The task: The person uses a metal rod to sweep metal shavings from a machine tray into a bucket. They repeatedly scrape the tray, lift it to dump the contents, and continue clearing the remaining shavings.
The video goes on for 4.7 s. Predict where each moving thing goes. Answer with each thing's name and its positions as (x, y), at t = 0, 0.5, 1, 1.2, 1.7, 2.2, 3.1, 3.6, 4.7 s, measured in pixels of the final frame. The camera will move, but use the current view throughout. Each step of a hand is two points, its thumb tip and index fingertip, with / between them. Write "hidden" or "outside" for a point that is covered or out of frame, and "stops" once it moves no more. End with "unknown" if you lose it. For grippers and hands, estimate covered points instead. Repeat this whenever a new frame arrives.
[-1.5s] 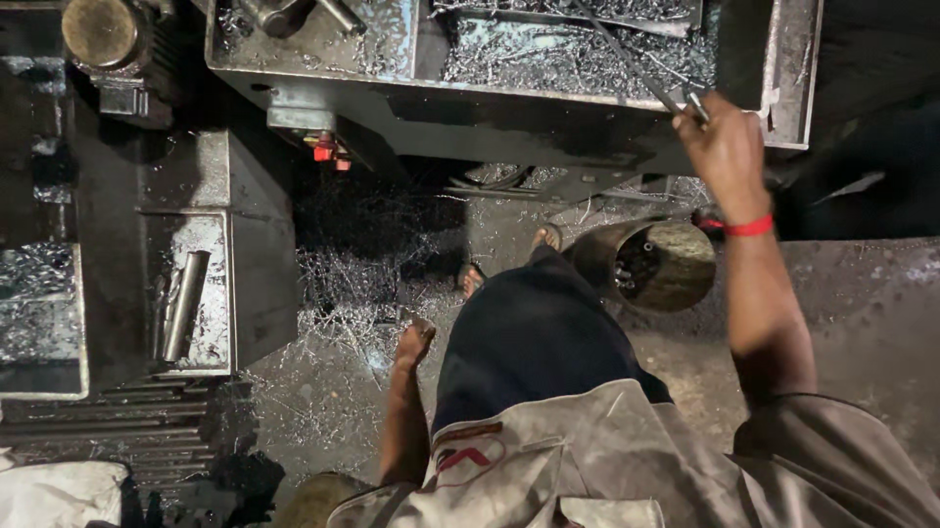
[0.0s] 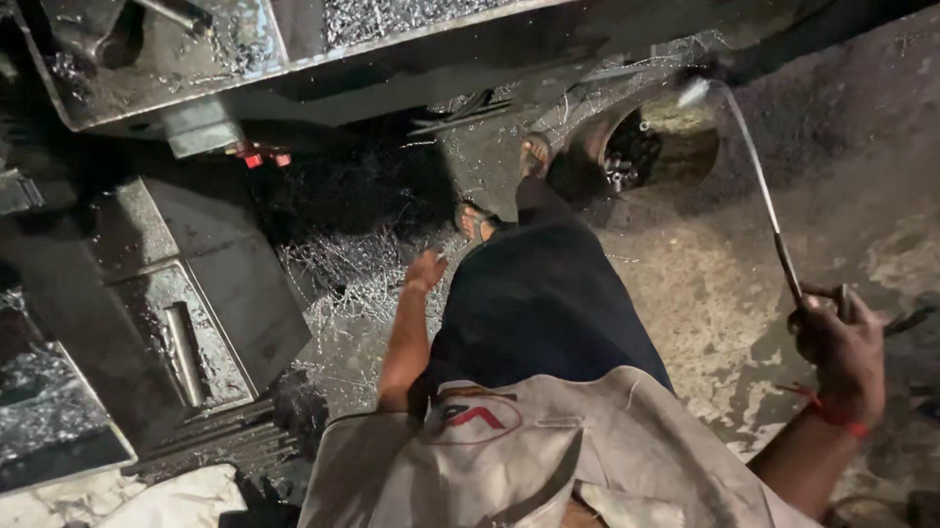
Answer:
hooked metal rod: (765, 198) (733, 55) (559, 123) (604, 26) hidden hidden hidden hidden hidden
left hand: (454, 251)/(444, 238) (451, 242)/(442, 227) (444, 280)/(435, 276) (440, 266)/(429, 261) (443, 303)/(432, 299) (445, 258)/(435, 248) (563, 319)/(561, 290) (716, 266)/(706, 252) (736, 348)/(710, 348)
right hand: (805, 295)/(800, 284) (812, 179)/(814, 172) outside outside (637, 41)/(644, 31) (562, 61)/(573, 37) (646, 415)/(636, 397) (809, 368)/(795, 365) outside

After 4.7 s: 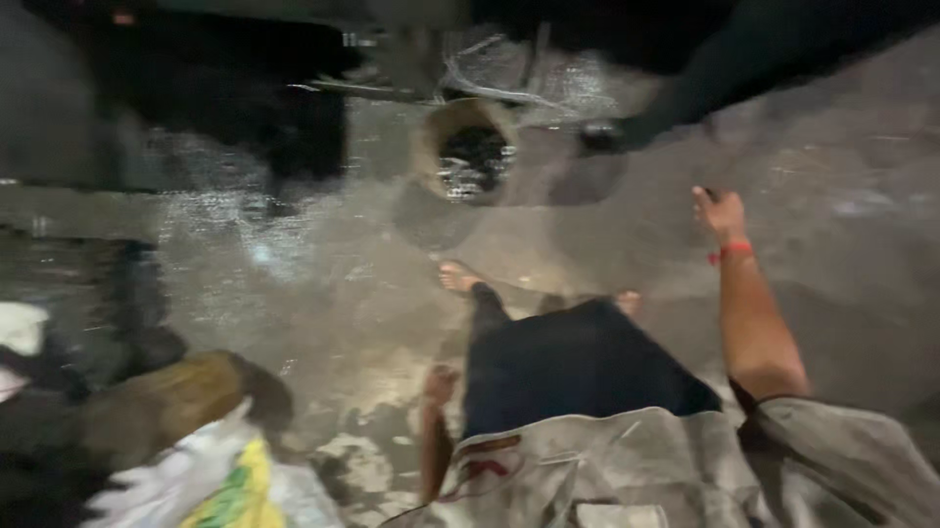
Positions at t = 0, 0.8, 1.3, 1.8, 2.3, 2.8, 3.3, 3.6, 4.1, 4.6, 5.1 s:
left hand: (457, 358)/(445, 356) (245, 205)/(226, 196) (164, 67)/(157, 17) (133, 51)/(136, 7) (38, 45)/(50, 12) outside (205, 181)/(207, 190) (210, 183)/(214, 188) (241, 88)/(247, 82) outside outside
right hand: (685, 175)/(689, 188) (458, 57)/(469, 62) outside outside outside outside outside outside outside outside outside

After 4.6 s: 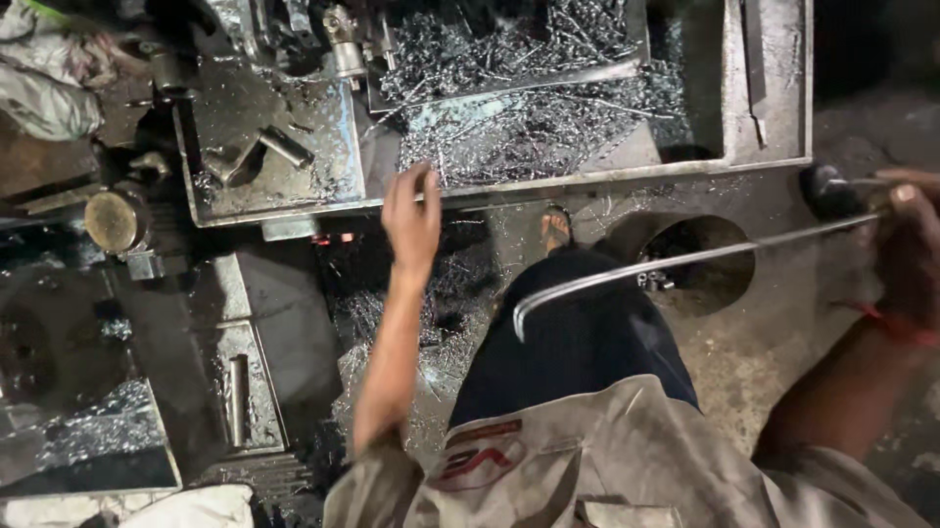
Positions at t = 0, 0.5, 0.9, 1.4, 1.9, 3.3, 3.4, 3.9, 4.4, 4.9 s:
hooked metal rod: (705, 254) (573, 166) (542, 187) (542, 187) (542, 187) (542, 187) hidden hidden hidden hidden
rectangular sheet-metal tray: (507, 51) (510, 33) (517, 68) (499, 102) (502, 100) (517, 101) (518, 124) (528, 144) (526, 167) (531, 157)
left hand: (430, 179)/(425, 170) (476, 99)/(476, 91) (468, 167)/(476, 152) (468, 211)/(452, 192) (388, 177)/(321, 183) (362, 172)/(365, 173) (366, 190)/(367, 186) (384, 192)/(379, 175) (384, 207)/(377, 177) (378, 192)/(384, 182)
right hand: (880, 194)/(874, 184) (670, 156)/(684, 143) (686, 80)/(686, 79) (661, 151)/(657, 122) (656, 137)/(659, 101) (695, 125)/(709, 79) (697, 147)/(712, 104) (704, 139)/(731, 107) (692, 165)/(705, 136) (709, 139)/(711, 111)

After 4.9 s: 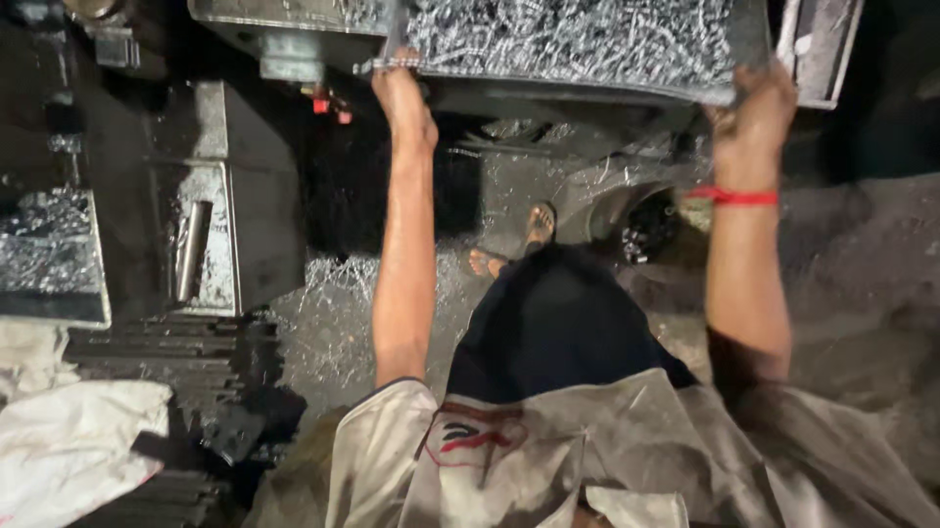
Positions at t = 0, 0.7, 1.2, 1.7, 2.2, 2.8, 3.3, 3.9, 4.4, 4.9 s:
rectangular sheet-metal tray: (576, 35) (579, 29) (615, 66) (504, 171) (391, 194) (446, 206) (376, 219) (463, 223) (390, 223) (477, 231)
left hand: (400, 44)/(408, 39) (427, 81)/(406, 35) (473, 113)/(450, 84) (412, 265)/(404, 231) (377, 282)/(399, 264) (376, 265)/(405, 256) (374, 291)/(393, 270) (386, 245)/(414, 248) (376, 296)/(398, 277) (392, 297)/(409, 289)
right hand: (749, 67)/(758, 38) (767, 58)/(748, 47) (827, 172)/(793, 132) (660, 240)/(684, 184) (337, 195)/(346, 147) (450, 220)/(458, 187) (352, 250)/(323, 208) (469, 232)/(475, 214) (371, 245)/(353, 202) (539, 284)/(549, 248)

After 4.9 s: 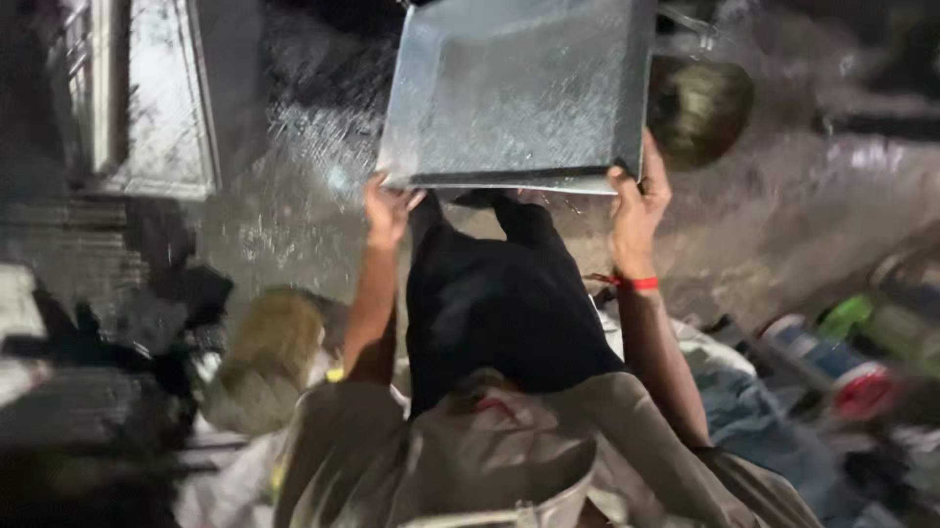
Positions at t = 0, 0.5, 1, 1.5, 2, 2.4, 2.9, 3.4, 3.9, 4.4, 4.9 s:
rectangular sheet-metal tray: (521, 91) (699, 134) (710, 118) (752, 105) stops
left hand: (381, 166)/(396, 156) (583, 166)/(584, 154) (642, 187)/(639, 165) (621, 142)/(601, 114) (476, 162)/(459, 144) (469, 95)/(453, 78) (475, 122)/(451, 107) (480, 126)/(460, 114) (461, 135)/(448, 123) (479, 100)/(464, 84) (480, 116)/(468, 103)
right hand: (616, 173)/(638, 129) (774, 209)/(784, 187) (759, 154)/(760, 157) (857, 6)/outside outside (781, 119)/(771, 94) outside outside outside outside outside

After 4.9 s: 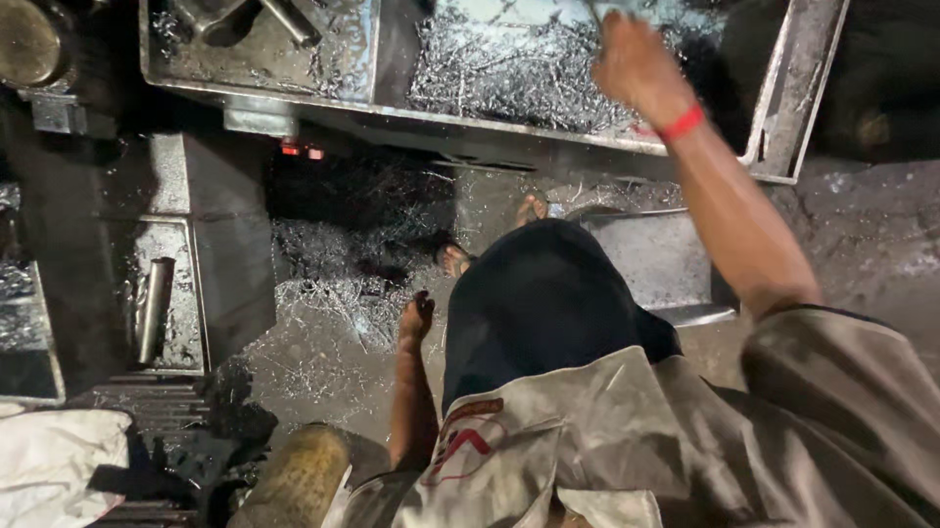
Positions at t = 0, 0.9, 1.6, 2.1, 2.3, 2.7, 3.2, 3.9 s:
hooked metal rod: (593, 12) hidden (696, 159) (630, 152) (602, 149) (668, 90) (705, 116) (685, 126)
tangled clump of metal shavings: hidden (523, 102) (523, 102) (523, 102) (523, 102) (534, 91) (546, 108) (495, 119)
left hand: (437, 288)/(430, 278) (436, 297)/(424, 287) (448, 250)/(441, 236) (441, 292)/(426, 282) (462, 251)/(456, 252) (513, 198)/(494, 182) (583, 116)/(527, 156) (524, 96)/(510, 107)
right hand: (607, 56)/(616, 36) (715, 56)/(725, 30) (793, 227)/(775, 218) (662, 67)/(664, 51) (642, 182)/(640, 165) (752, 139)/(743, 102) (819, 129)/(803, 104) (852, 160)/(821, 154)

